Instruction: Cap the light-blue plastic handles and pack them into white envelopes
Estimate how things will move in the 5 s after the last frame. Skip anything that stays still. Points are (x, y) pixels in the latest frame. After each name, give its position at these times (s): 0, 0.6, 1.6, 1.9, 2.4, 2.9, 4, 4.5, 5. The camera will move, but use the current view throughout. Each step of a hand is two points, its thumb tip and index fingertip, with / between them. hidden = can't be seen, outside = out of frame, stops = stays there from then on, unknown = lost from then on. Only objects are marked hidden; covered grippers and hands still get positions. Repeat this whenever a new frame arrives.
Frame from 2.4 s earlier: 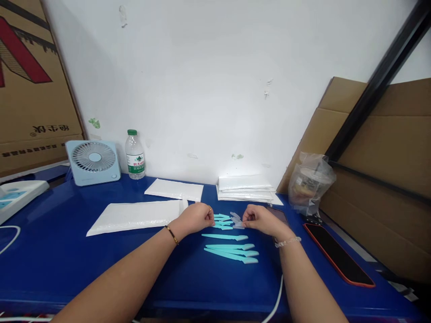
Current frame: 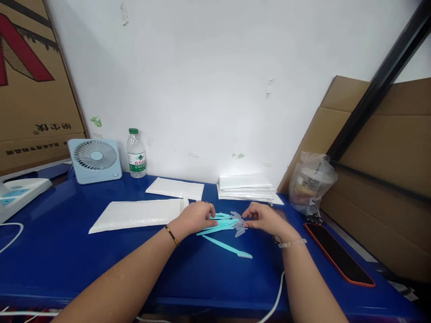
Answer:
light-blue plastic handle: (227, 247) (229, 216) (224, 199) (224, 200) (225, 201) (223, 202) hidden hidden hidden
clear plastic cap: hidden (244, 214) (245, 200) (244, 200) (242, 200) (236, 203) hidden hidden hidden
clear plastic cap: hidden hidden hidden hidden hidden hidden (236, 214) (243, 204) (235, 208)
left hand: (218, 226)/(214, 221) (224, 217)/(221, 220) (215, 200)/(214, 203) (216, 200)/(214, 204) (217, 201)/(215, 205) (218, 203)/(216, 207) (220, 227)/(219, 229) (218, 222)/(217, 226) (218, 214)/(217, 216)
right hand: (245, 224)/(245, 222) (248, 215)/(242, 210) (251, 200)/(247, 199) (250, 200)/(246, 198) (250, 200)/(246, 198) (242, 203)/(240, 203) (238, 215)/(237, 213) (242, 205)/(240, 205) (239, 210)/(237, 207)

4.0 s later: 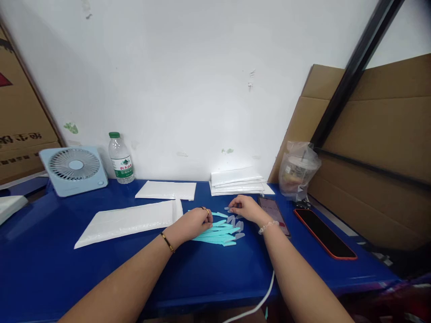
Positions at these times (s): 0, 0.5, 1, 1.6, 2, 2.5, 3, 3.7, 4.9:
light-blue plastic handle: hidden hidden hidden hidden (212, 221) (211, 206) (213, 204) hidden hidden
clear plastic cap: (228, 209) (234, 199) (226, 204) hidden hidden hidden hidden hidden hidden
clear plastic cap: hidden hidden hidden (229, 220) (230, 218) (229, 205) (228, 199) hidden hidden
left hand: (212, 224)/(212, 226) (210, 220)/(210, 223) (210, 211)/(209, 213) (208, 212)/(208, 209) (208, 220)/(205, 223) (206, 207)/(204, 210) (206, 206)/(204, 208) (210, 222)/(209, 214) (216, 223)/(214, 215)
right hand: (230, 210)/(230, 208) (233, 200)/(231, 200) (230, 205)/(228, 202) (230, 216)/(230, 214) (232, 219)/(233, 219) (231, 205)/(231, 206) (232, 197)/(233, 204) (235, 214)/(234, 213) (236, 210)/(234, 209)

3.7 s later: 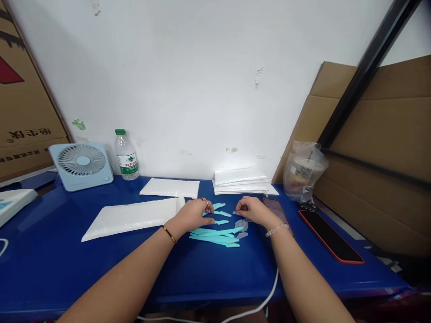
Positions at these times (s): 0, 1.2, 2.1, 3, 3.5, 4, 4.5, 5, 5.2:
light-blue plastic handle: hidden hidden hidden hidden hidden (217, 229) (219, 235) (215, 210) (215, 210)
clear plastic cap: hidden hidden hidden (237, 221) (235, 222) (233, 201) stops
left hand: (214, 220)/(213, 213) (219, 221)/(218, 213) (213, 202)/(213, 205) (211, 200)/(211, 203) (216, 218)/(215, 210) (216, 222)/(213, 224) (216, 234)/(214, 234) (212, 209)/(210, 212) (210, 208)/(209, 211)
right hand: (238, 213)/(237, 212) (240, 209)/(237, 208) (246, 191)/(243, 188) (237, 196)/(236, 195) (238, 222)/(237, 219) (237, 201)/(235, 200) (237, 200)/(238, 201) stops

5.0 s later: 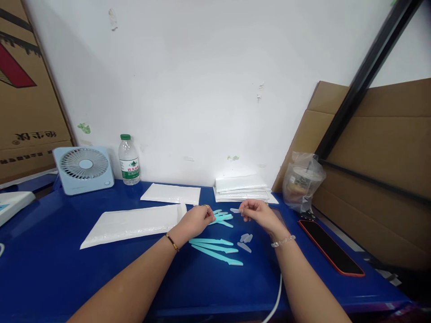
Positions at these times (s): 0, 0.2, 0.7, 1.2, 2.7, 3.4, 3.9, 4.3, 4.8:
light-blue plastic handle: (211, 241) (211, 241) (211, 241) (211, 241) (223, 215) hidden hidden hidden hidden
light-blue plastic handle: (215, 248) (215, 248) (215, 248) (215, 248) (215, 248) (215, 248) (217, 236) (220, 234) (220, 233)
clear plastic cap: (234, 210) (234, 210) (233, 212) (229, 218) hidden hidden hidden hidden hidden
clear plastic cap: hidden hidden hidden hidden hidden (236, 229) (238, 218) (233, 231) (228, 234)
left hand: (215, 217)/(213, 220) (213, 216)/(212, 218) (213, 215)/(211, 218) (214, 217)/(212, 218) (220, 217)/(217, 218) (220, 228)/(218, 212) (214, 237)/(215, 237) (209, 232)/(212, 237) (211, 231)/(214, 236)
right hand: (241, 210)/(241, 211) (241, 209)/(241, 209) (237, 213)/(238, 211) (234, 219)/(233, 216) (234, 210)/(236, 217) (240, 231)/(239, 230) (239, 219)/(237, 219) (237, 231)/(234, 233) (231, 233)/(229, 235)

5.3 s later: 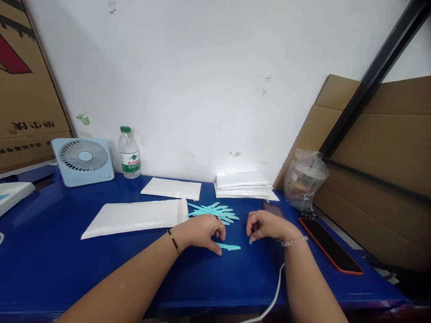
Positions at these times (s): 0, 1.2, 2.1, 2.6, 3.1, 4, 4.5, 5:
white padded envelope: (135, 216) (135, 216) (135, 216) (135, 216) (135, 216) (145, 217) (198, 228) (198, 239)
bunch of light-blue plastic handles: (213, 214) (217, 216) (222, 223) (230, 207) (230, 245) (250, 236) (272, 186) (252, 186)
light-blue plastic handle: (221, 246) (221, 229) hidden hidden hidden hidden hidden hidden
clear plastic cap: (251, 240) (228, 230) hidden hidden hidden hidden hidden hidden
left hand: (221, 250)/(223, 240) (218, 232)/(216, 209) (220, 227)/(220, 222) (238, 207)/(235, 212) (247, 244)/(232, 242) (161, 229)/(166, 201) (204, 232)/(210, 207) (215, 226)/(213, 197)
right hand: (252, 243)/(248, 236) (229, 233)/(232, 231) (230, 229)/(226, 222) (208, 186)/(220, 189) (239, 229)/(223, 199) (239, 212)/(237, 213) (274, 155)/(267, 165) (243, 163)/(236, 167)

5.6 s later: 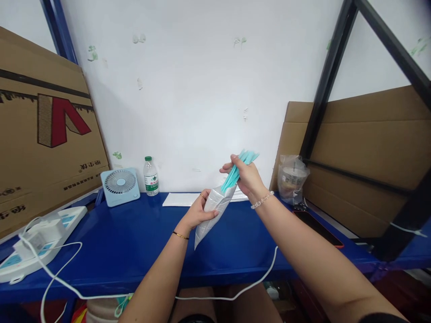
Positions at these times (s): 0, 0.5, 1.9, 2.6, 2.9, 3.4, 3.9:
white padded envelope: (211, 214) (209, 216) (203, 217) (214, 221) (221, 190) (237, 183) (236, 181)
left hand: (220, 213)/(217, 196) (217, 213)/(215, 194) (201, 208)/(208, 193) (215, 206)/(217, 200) (207, 204)/(203, 193) (189, 204)/(187, 203) (187, 204)/(187, 204)
right hand: (231, 155)/(231, 159) (230, 157)/(230, 160) (207, 191)/(206, 188) (217, 201)/(216, 195) (236, 169)/(241, 174) (244, 177)/(246, 173) (205, 198)/(202, 196)

